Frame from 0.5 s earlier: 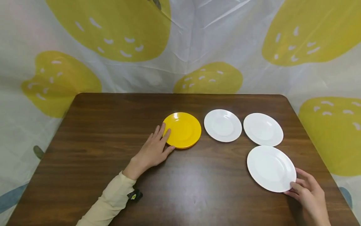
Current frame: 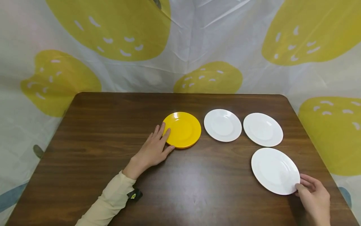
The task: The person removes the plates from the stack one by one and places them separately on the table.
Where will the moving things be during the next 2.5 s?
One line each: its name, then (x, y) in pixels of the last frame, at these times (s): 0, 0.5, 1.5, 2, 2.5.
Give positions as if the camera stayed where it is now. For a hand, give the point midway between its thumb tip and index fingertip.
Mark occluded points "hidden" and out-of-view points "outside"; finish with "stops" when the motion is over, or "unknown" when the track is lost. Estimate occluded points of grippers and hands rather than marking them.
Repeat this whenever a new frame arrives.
right hand: (293, 175) (299, 169) (272, 145) (248, 137) (226, 134)

